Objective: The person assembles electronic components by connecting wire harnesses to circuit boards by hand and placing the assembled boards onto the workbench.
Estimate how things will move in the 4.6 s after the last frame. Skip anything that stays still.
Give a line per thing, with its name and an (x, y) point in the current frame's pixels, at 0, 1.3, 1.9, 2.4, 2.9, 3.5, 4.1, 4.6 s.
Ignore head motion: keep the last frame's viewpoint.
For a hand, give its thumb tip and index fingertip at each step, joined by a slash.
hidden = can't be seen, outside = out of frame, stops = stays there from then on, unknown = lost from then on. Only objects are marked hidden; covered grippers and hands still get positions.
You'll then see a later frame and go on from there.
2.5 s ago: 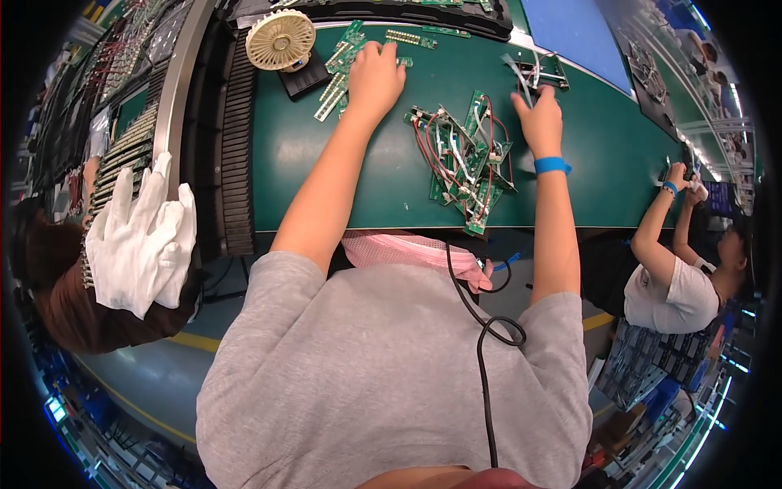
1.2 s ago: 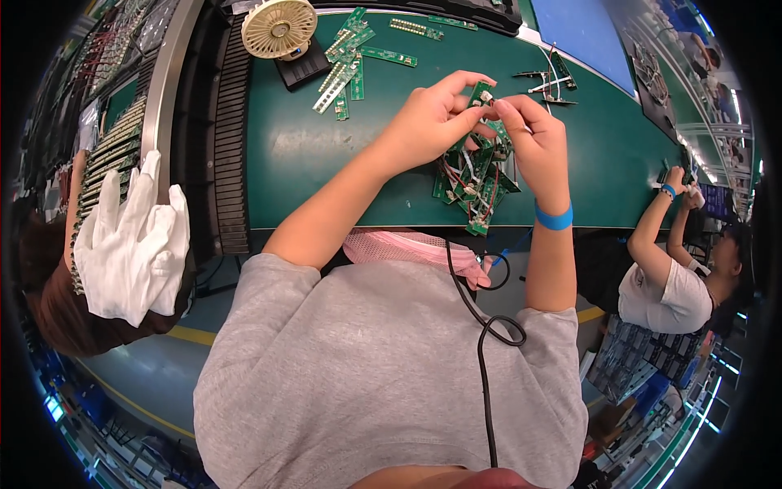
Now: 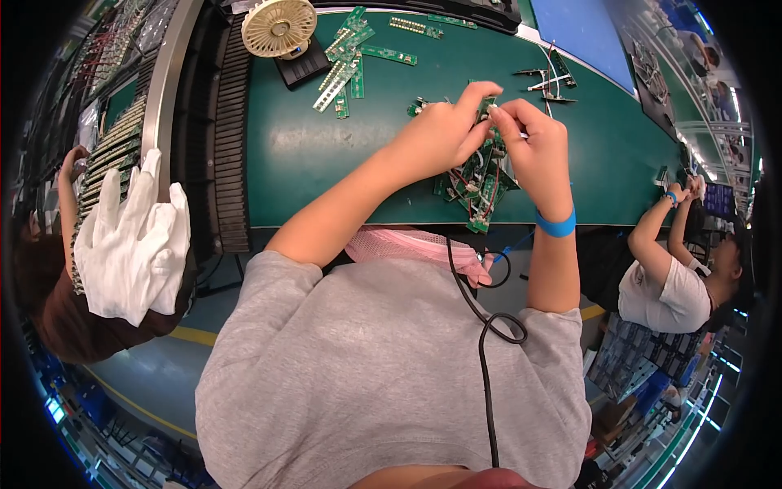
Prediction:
circuit board with wire harness: (496, 147) (506, 160) (503, 166) (503, 166) (504, 166) (504, 164) (494, 172) hidden
narrow green LED board: (389, 55) (389, 55) (389, 55) (389, 55) (389, 55) (389, 55) (389, 55) (407, 61)
left hand: (485, 130)/(490, 91) (482, 103)/(482, 87) (480, 103)/(482, 88) (479, 104)/(483, 88) (480, 104)/(484, 88) (483, 107)/(483, 91) (457, 111)/(471, 90) (402, 68)/(403, 52)

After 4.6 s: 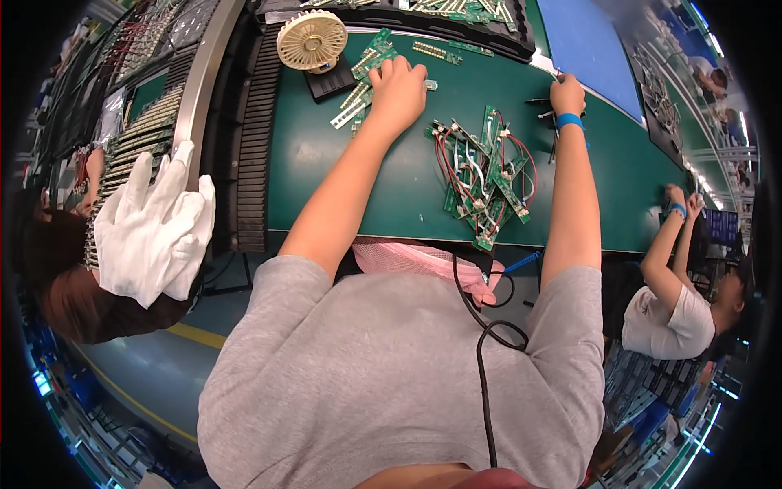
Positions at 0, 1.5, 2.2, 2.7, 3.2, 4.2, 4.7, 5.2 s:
narrow green LED board: (425, 84) (492, 130) (487, 128) (487, 129) (493, 138) (501, 135) stops
circuit board with wire harness: (550, 108) (517, 165) (517, 172) (511, 186) (531, 167) (523, 176) (519, 180) (518, 182)
left hand: (419, 90)/(421, 75) (494, 146)/(501, 115) (489, 162)/(481, 139) (489, 167)/(466, 150) (496, 160)/(486, 140) (497, 138)/(498, 141) (484, 111)/(486, 124) (483, 112)/(486, 125)
right hand: (556, 81)/(562, 76) (510, 139)/(513, 144) (534, 135)/(516, 131) (548, 116)/(542, 106) (547, 124)/(536, 124) (522, 137)/(518, 140) (516, 145)/(518, 145) (518, 151)/(521, 149)

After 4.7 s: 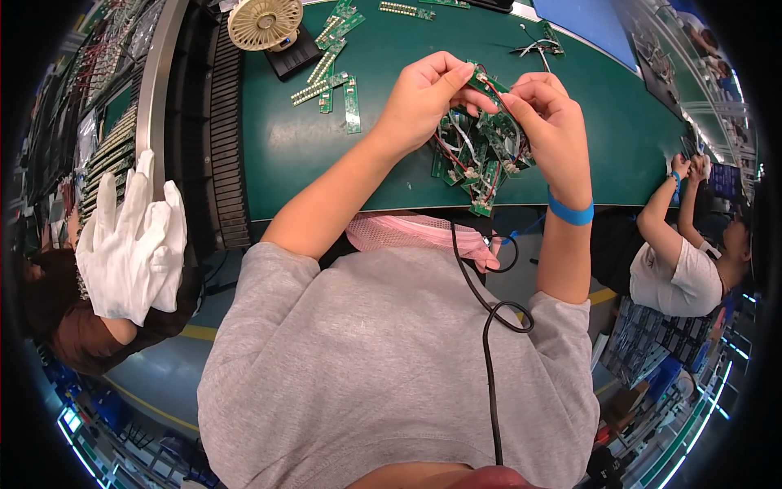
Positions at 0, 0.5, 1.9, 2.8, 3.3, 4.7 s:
pile of wired circuit boards: (479, 153) (479, 153) (479, 153) (479, 153) (483, 135) (637, 107)
circuit board with wire harness: (513, 137) (512, 140) (513, 142) (498, 141) hidden hidden
narrow green LED board: (407, 10) (407, 10) (407, 10) (407, 10) (407, 10) (424, 15)
left hand: (467, 65)/(471, 79) (465, 66)/(470, 80) (467, 72)/(474, 82) (478, 102)/(467, 86) (446, 81)/(452, 61) (413, 21)/outside
right hand: (506, 99)/(509, 100) (510, 105)/(512, 103) (512, 106)/(518, 106) (494, 113)/(503, 107) (468, 182)/(477, 129) (523, 69)/(517, 60)

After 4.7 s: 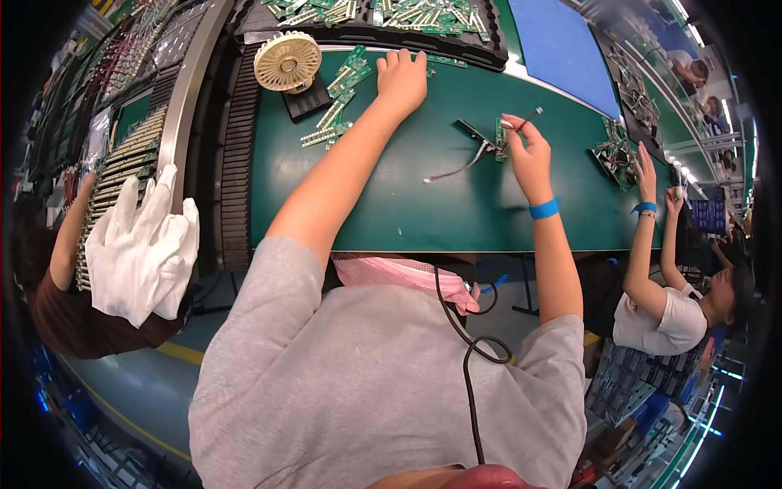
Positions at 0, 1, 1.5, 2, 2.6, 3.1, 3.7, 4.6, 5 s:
narrow green LED board: (428, 72) (399, 82) (398, 89) (476, 152) (468, 167) (464, 185) (458, 176) (465, 172) (465, 169)
narrow green LED board: (447, 61) (451, 111) (439, 123) (384, 108) stops
circuit board with wire harness: (502, 138) (508, 195) (489, 190) (479, 183) (457, 200) (439, 214) (480, 200) (475, 224) (478, 223)
left hand: (418, 76)/(418, 54) (447, 97)/(440, 86) (423, 121)/(430, 116) (463, 164)/(478, 137) (461, 175)/(473, 154) (462, 193)/(466, 173) (460, 191)/(456, 169) (460, 158)/(463, 153) (459, 156)/(462, 151)
right hand: (511, 127)/(506, 119) (539, 154)/(523, 138) (528, 160)/(521, 156) (483, 162)/(471, 168) (474, 175)/(471, 178) (474, 191)/(474, 200) (493, 181)/(485, 174) (478, 181)/(472, 183) (480, 177)/(473, 182)

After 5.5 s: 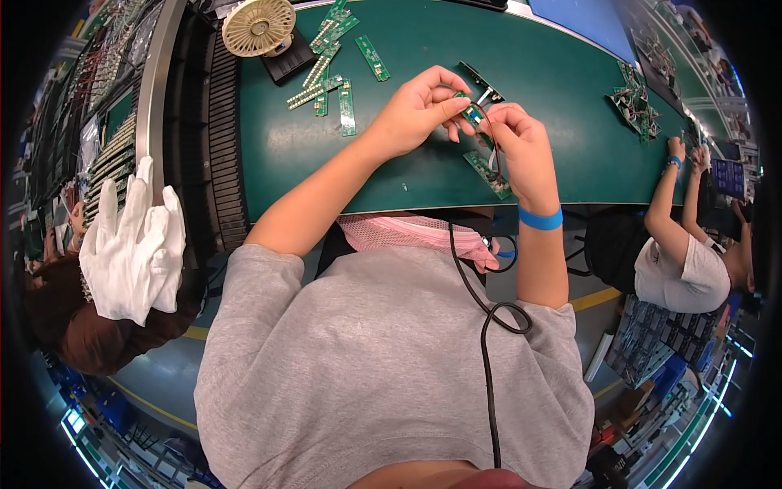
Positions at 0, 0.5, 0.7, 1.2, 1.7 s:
narrow green LED board: (470, 111) (453, 104) (454, 103) (603, 87) (616, 84)
circuit board with wire harness: (487, 175) (469, 178) (477, 181) (598, 103) (610, 95)
left hand: (465, 100)/(466, 92) (464, 120)/(459, 99) (466, 119)/(463, 94) (389, 79)/(406, 48) (378, 52)/(383, 38)
right hand: (488, 120)/(483, 127) (475, 126)/(478, 128) (479, 124)/(480, 129) (592, 96)/(602, 80) (433, 137)/(433, 128)

